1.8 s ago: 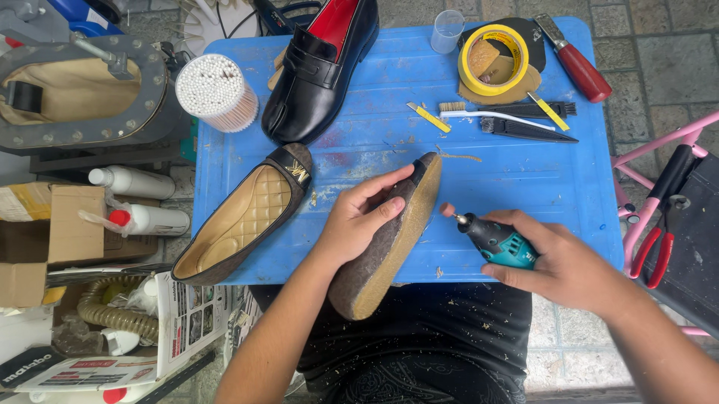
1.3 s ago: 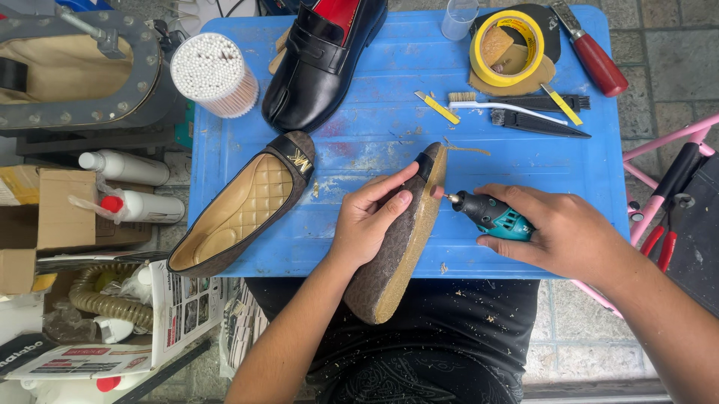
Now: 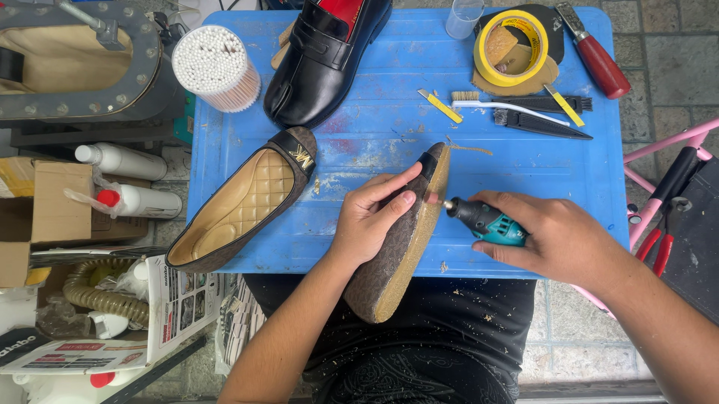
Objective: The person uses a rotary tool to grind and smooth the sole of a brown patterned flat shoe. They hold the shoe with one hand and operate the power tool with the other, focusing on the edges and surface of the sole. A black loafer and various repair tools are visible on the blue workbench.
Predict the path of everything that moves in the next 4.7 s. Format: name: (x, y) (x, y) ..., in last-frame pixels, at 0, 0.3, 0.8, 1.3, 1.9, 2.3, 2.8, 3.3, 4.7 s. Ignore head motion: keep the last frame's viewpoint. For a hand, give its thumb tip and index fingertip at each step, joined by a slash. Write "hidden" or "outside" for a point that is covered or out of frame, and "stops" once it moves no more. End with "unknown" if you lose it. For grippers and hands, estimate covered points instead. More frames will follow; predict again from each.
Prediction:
right hand: (476, 254)/(471, 197) (474, 257)/(469, 199) (471, 266)/(467, 212) (483, 257)/(480, 196) (480, 249)/(481, 189) (482, 252)/(480, 194) (474, 264)/(469, 205) (476, 265)/(471, 206) (476, 258)/(475, 200)

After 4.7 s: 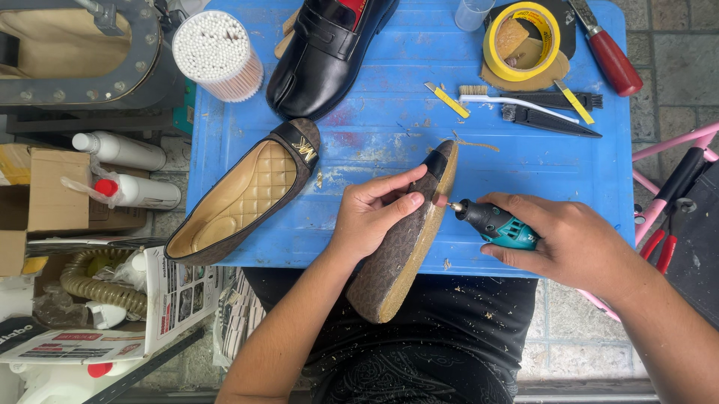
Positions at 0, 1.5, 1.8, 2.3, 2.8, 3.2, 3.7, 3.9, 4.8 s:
teal rotary tool: (506, 228) (502, 235) (508, 223) (505, 223) (499, 240) (499, 239) (495, 247) (498, 242) (502, 238)
right hand: (480, 257)/(480, 198) (483, 267)/(475, 207) (482, 253)/(484, 194) (480, 254)/(482, 195) (481, 273)/(470, 215) (476, 268)/(471, 212) (476, 279)/(466, 224) (476, 272)/(467, 216) (483, 268)/(480, 213)

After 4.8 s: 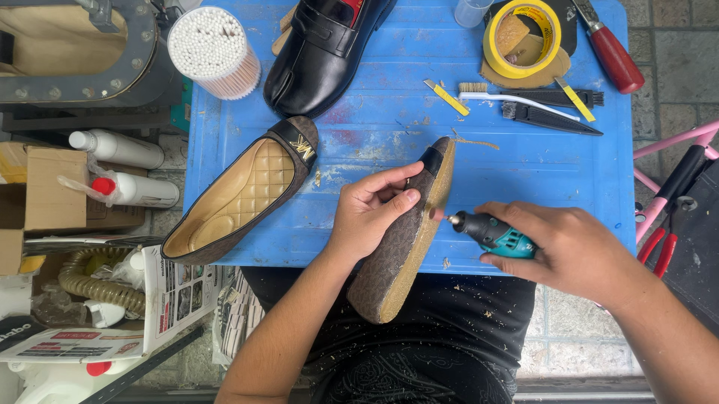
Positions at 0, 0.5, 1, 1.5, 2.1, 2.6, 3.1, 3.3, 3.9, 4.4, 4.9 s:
brown patterned flat shoe: (406, 231) (407, 229) (406, 230) (406, 230) (406, 229) (407, 227) (410, 214) stops
teal rotary tool: (503, 237) (500, 233) (497, 239) (493, 247) (497, 244) (494, 253) (509, 238) (503, 237) (498, 245) (498, 241) (496, 248)
left hand: (416, 197)/(420, 165) (416, 196)/(420, 165) (416, 195)/(419, 165) (417, 194)/(420, 164) (416, 194)/(420, 164) (416, 195)/(418, 162) (417, 198)/(411, 146) (417, 199)/(412, 146) (417, 201)/(414, 149) (420, 197)/(415, 143) (419, 197)/(411, 144)
right hand: (483, 267)/(481, 212) (481, 265)/(476, 207) (474, 269)/(471, 211) (474, 278)/(467, 222) (476, 270)/(471, 216) (479, 283)/(467, 226) (489, 270)/(479, 210) (482, 269)/(474, 209) (478, 277)/(468, 217) (478, 272)/(469, 213) (478, 281)/(467, 225)

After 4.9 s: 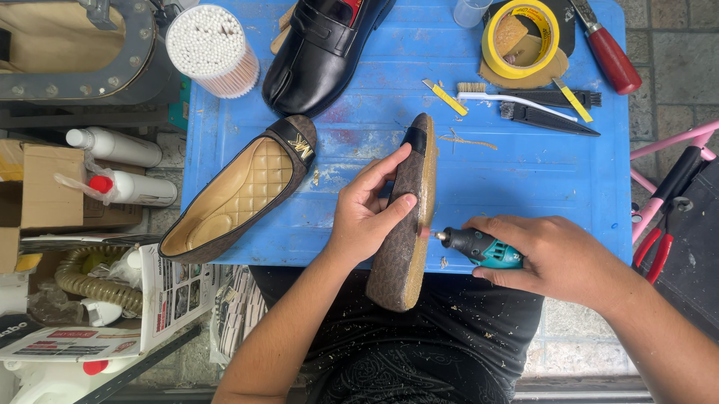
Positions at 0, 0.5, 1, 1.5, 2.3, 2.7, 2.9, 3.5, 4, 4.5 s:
teal rotary tool: (492, 249) (499, 237) (493, 240) (492, 237) (489, 255) (497, 246) (499, 230) (492, 246) (492, 247) (499, 256)
right hand: (475, 281)/(464, 226) (479, 269)/(474, 213) (474, 271)/(464, 214) (471, 268)/(467, 211) (473, 288)/(460, 233) (477, 279)/(468, 223) (476, 262)/(475, 205) (473, 278)/(462, 224) (471, 278)/(466, 220) (480, 288)/(474, 229)

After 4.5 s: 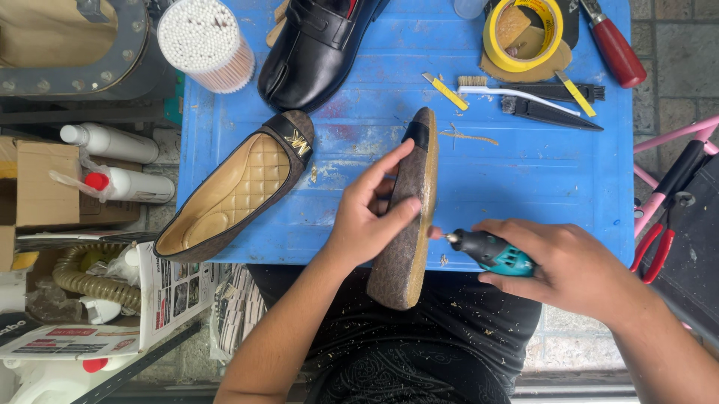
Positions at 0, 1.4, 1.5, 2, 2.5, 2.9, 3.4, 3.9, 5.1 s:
brown patterned flat shoe: (408, 210) (422, 165) (420, 166) (415, 168) stops
teal rotary tool: (502, 255) (552, 261) (546, 232) (497, 210) (496, 209) (493, 216) (491, 215) (491, 221) (488, 231)
left hand: (418, 205)/(410, 145) (419, 167)/(414, 150) (417, 168)/(410, 154) (414, 176)/(405, 188) (410, 178)/(408, 186) stops
right hand: (482, 288)/(476, 227) (525, 288)/(526, 230) (520, 263)/(522, 203) (475, 242)/(473, 182) (477, 240)/(474, 179) (470, 247)/(468, 189) (467, 245)/(469, 186) (470, 251)/(464, 194) (469, 261)/(462, 202)

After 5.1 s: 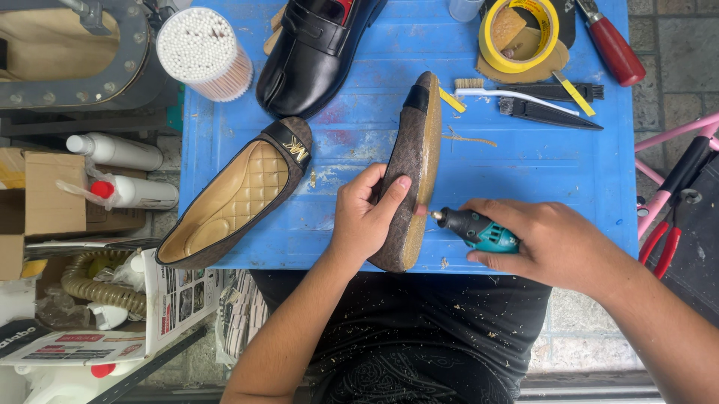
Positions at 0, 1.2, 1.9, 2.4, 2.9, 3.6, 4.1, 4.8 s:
teal rotary tool: (488, 232) (494, 218) (486, 239) (484, 237) (483, 249) (480, 253) (481, 253) (477, 262)
right hand: (470, 263)/(461, 204) (474, 249)/(468, 189) (466, 272)/(461, 211) (467, 267)/(458, 208) (463, 280)/(455, 222) (465, 284)/(451, 226) (466, 284)/(450, 230) (461, 293)/(448, 237)

